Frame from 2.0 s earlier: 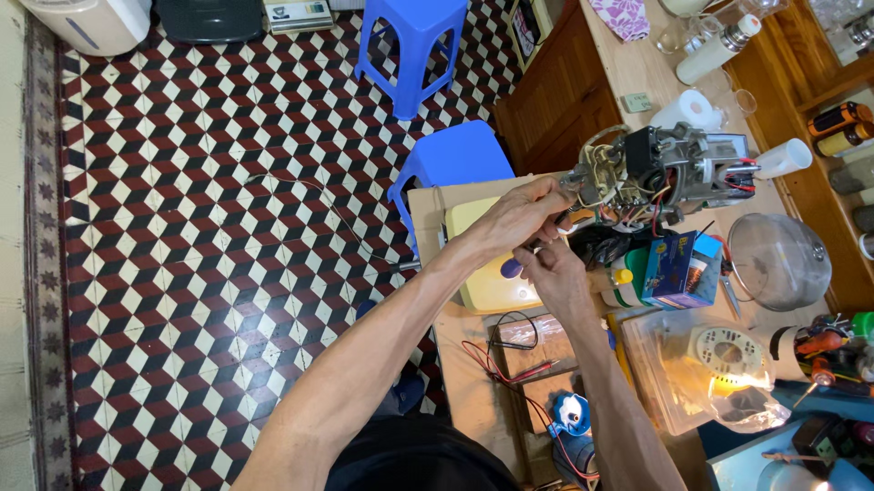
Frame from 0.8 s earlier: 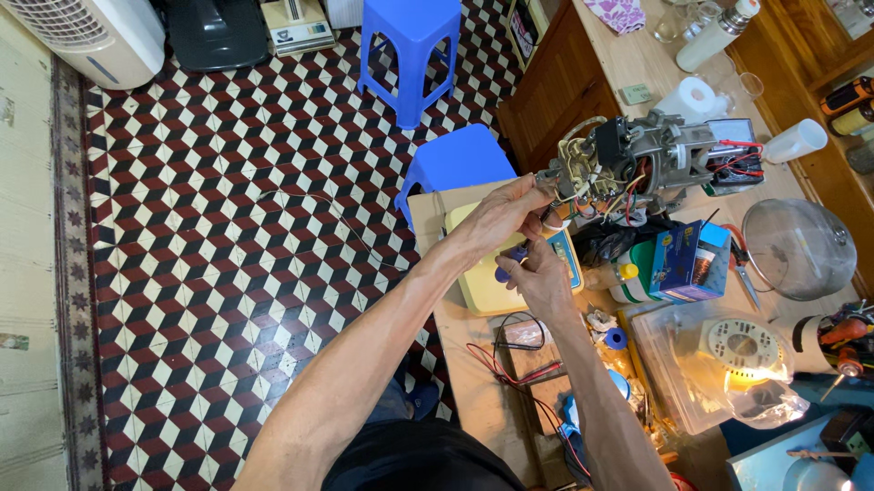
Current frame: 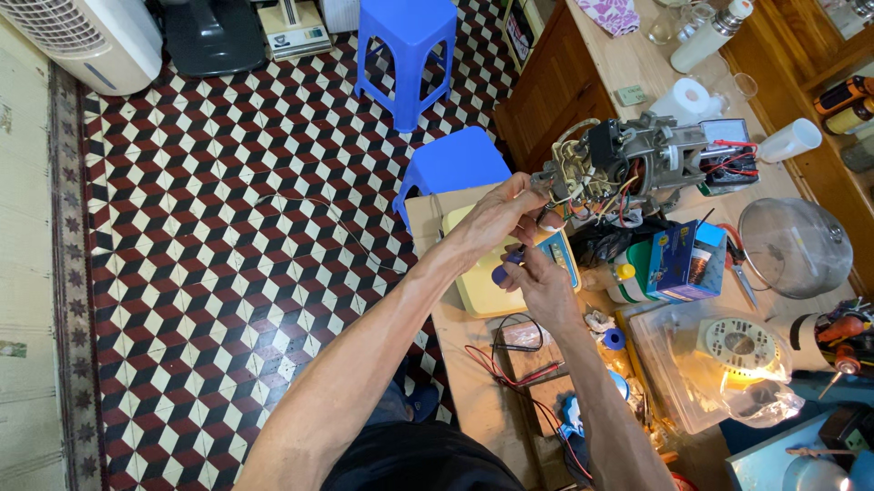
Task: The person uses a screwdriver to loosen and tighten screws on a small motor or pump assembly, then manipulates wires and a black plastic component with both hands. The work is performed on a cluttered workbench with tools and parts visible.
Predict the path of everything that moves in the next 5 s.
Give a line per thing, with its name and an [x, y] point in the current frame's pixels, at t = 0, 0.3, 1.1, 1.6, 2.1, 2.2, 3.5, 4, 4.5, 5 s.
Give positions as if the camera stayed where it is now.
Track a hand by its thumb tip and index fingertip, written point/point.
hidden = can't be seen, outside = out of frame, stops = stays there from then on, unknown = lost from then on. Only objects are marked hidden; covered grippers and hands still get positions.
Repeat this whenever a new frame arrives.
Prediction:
purple-handled screwdriver: [512, 263] [531, 259] [525, 251] [526, 257] [529, 264] [527, 264] [546, 267] [550, 260] [563, 252] [556, 233]
left hand: [541, 192]/[543, 201] [549, 200]/[552, 208] [559, 194]/[545, 209] [566, 206]/[561, 218] [569, 210]/[564, 222] [571, 212]/[568, 222] [583, 213]/[579, 223] [583, 205]/[575, 217] [595, 199]/[589, 214] [590, 154]/[593, 176]
right hand: [506, 267]/[507, 257] [517, 257]/[537, 252] [513, 249]/[531, 236] [525, 241]/[525, 234] [527, 255]/[534, 254] [527, 253]/[533, 254] [544, 261]/[552, 246] [547, 259]/[553, 248] [555, 250]/[562, 234] [550, 240]/[555, 239]

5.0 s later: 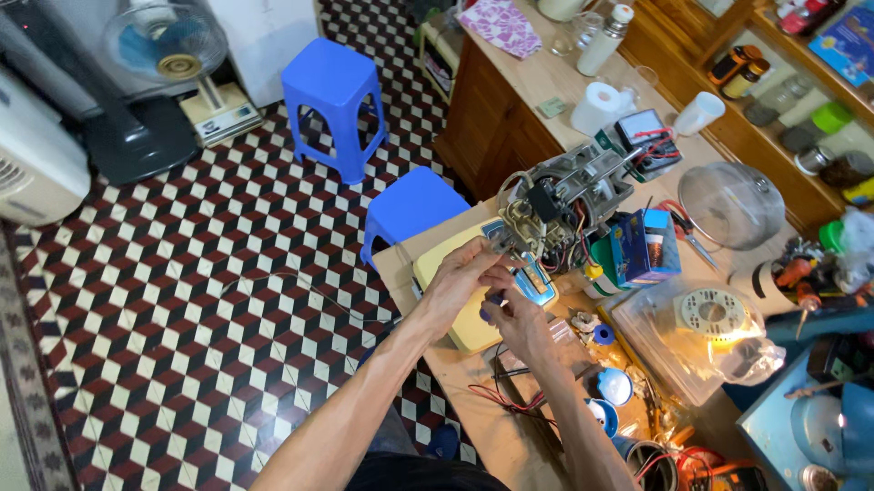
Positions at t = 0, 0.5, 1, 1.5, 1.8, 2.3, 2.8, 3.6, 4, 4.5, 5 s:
purple-handled screwdriver: [494, 300] [394, 289] [142, 184] [68, 1] outside outside outside outside outside outside outside
left hand: [494, 247]/[502, 264] [371, 175]/[392, 194] [214, 89]/[230, 103] outside/[190, 18] outside outside/[289, 17] outside outside outside outside outside
right hand: [490, 309]/[495, 305] [408, 279]/[412, 265] [100, 174]/[153, 194] outside/[79, 20] outside outside outside outside outside outside outside

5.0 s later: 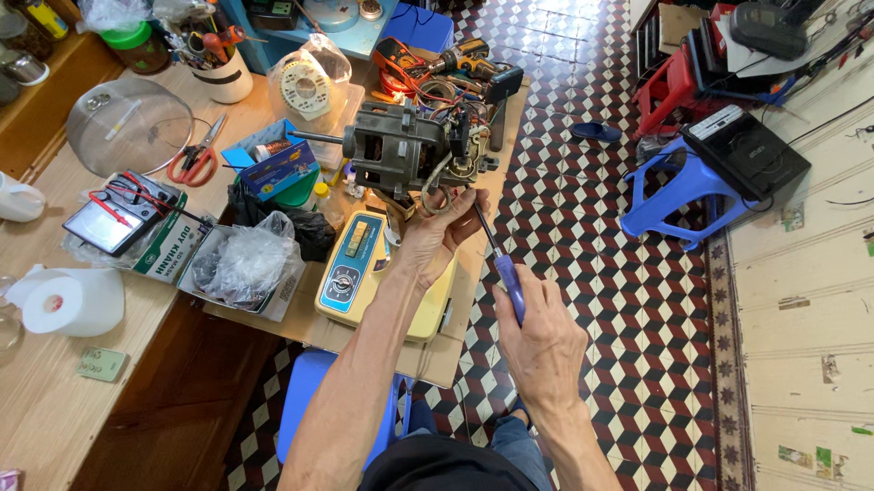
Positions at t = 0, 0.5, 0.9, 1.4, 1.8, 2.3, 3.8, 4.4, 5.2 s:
purple-handled screwdriver: [498, 255] [499, 252] [492, 251] [503, 260] [505, 249] [501, 247] [658, 182] [505, 95] [437, 108]
left hand: [468, 196]/[470, 188] [461, 192]/[462, 178] [437, 191]/[452, 171] [451, 188]/[469, 173] [453, 185]/[469, 173] [452, 186]/[469, 174] [555, 139]/[559, 134] [490, 95]/[482, 105] [488, 86]/[481, 100]
right hand: [499, 294]/[517, 272] [502, 275]/[519, 255] [500, 276]/[508, 251] [524, 268]/[511, 262] [514, 261]/[524, 246] [515, 262]/[510, 247] [689, 149]/[676, 164] [529, 74]/[515, 75] [412, 66]/[401, 67]

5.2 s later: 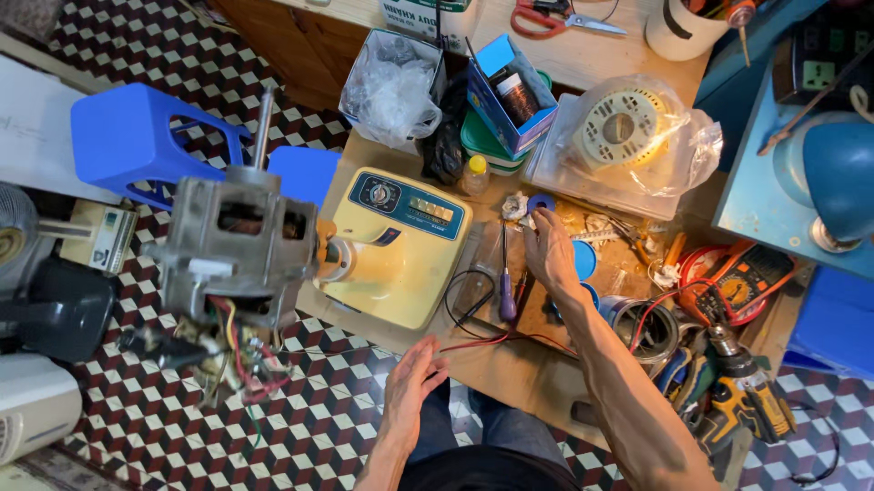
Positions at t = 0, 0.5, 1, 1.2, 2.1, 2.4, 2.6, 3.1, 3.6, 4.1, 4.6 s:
black plastic capacitor with wires: [175, 351] [175, 351] [175, 351] [175, 351] [175, 351] [175, 351] [276, 225] [315, 191] [313, 200] [304, 202] [326, 178]
small crumpled white wrapper: [515, 207] [517, 201] [481, 284] [477, 284] [420, 307] hidden hidden hidden hidden hidden hidden
left hand: [426, 347]/[435, 336] [430, 364]/[438, 350] [453, 325]/[466, 311] [448, 330]/[449, 324] [189, 395]/[191, 356] [82, 363]/[11, 296] [92, 358]/[65, 309] [47, 324]/[56, 284] [85, 358]/[86, 328] [206, 403]/[223, 353] [182, 395]/[241, 353]
right hand: [525, 224]/[531, 206] [510, 226]/[513, 218] [470, 354]/[464, 340] [470, 352]/[466, 339] [418, 270]/[428, 231] [174, 358]/[179, 304] [126, 354]/[126, 317] [197, 309]/[209, 288] [207, 308]/[214, 288] [204, 309]/[201, 295] [239, 297]/[232, 280]

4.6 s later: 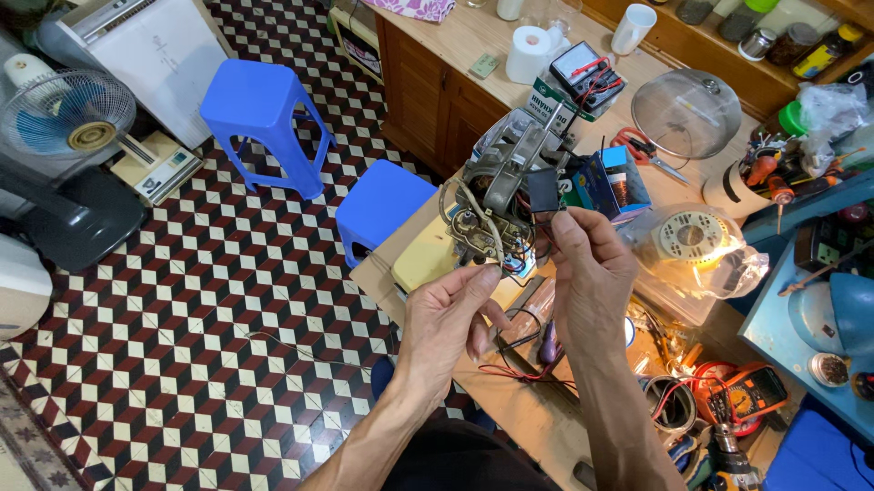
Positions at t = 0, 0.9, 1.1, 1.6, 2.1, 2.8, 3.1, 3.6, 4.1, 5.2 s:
black plastic capacitor with wires: [542, 190] [549, 182] [530, 200] [530, 205] [518, 221] [513, 204] [509, 204] [504, 229] hidden hidden
left hand: [490, 274]/[506, 270] [497, 281]/[512, 277] [502, 285]/[514, 281] [493, 284]/[509, 272] [475, 277]/[466, 237] [518, 223]/[530, 187] [511, 222]/[526, 177] [492, 255]/[490, 218] [520, 263]/[521, 235] [244, 312]/[233, 304]
right hand: [568, 223]/[557, 212] [565, 221]/[555, 222] [535, 232]/[553, 215] [548, 229]/[563, 200] [552, 229]/[552, 217] [575, 242]/[562, 232] [570, 251]/[556, 238] [542, 283]/[538, 261] [555, 272]/[531, 252] [291, 315]/[292, 315]

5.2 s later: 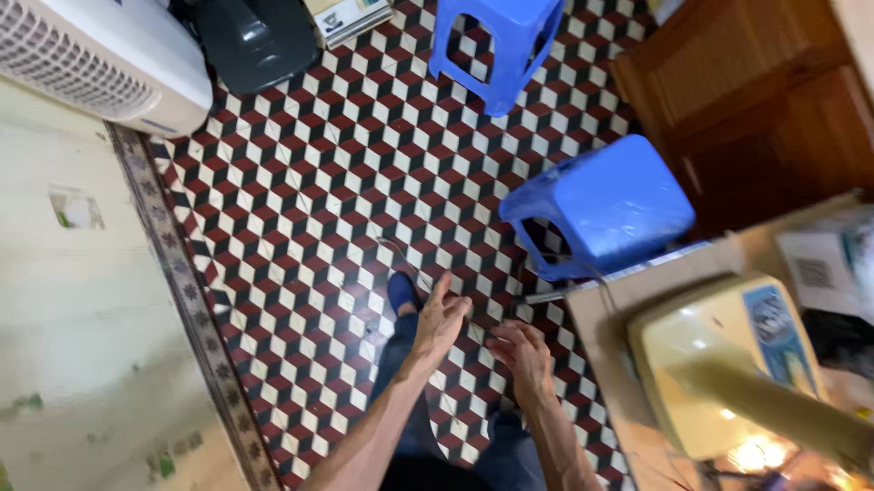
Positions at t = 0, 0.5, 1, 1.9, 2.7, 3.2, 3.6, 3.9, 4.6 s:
left hand: [465, 302]/[445, 274] [467, 260]/[463, 256] [463, 270]/[460, 268] [561, 375]/[566, 379] outside outside outside outside outside
right hand: [512, 328]/[505, 321] [492, 237]/[497, 233] [484, 220]/[486, 216] [564, 395]/[561, 389] outside outside outside outside outside

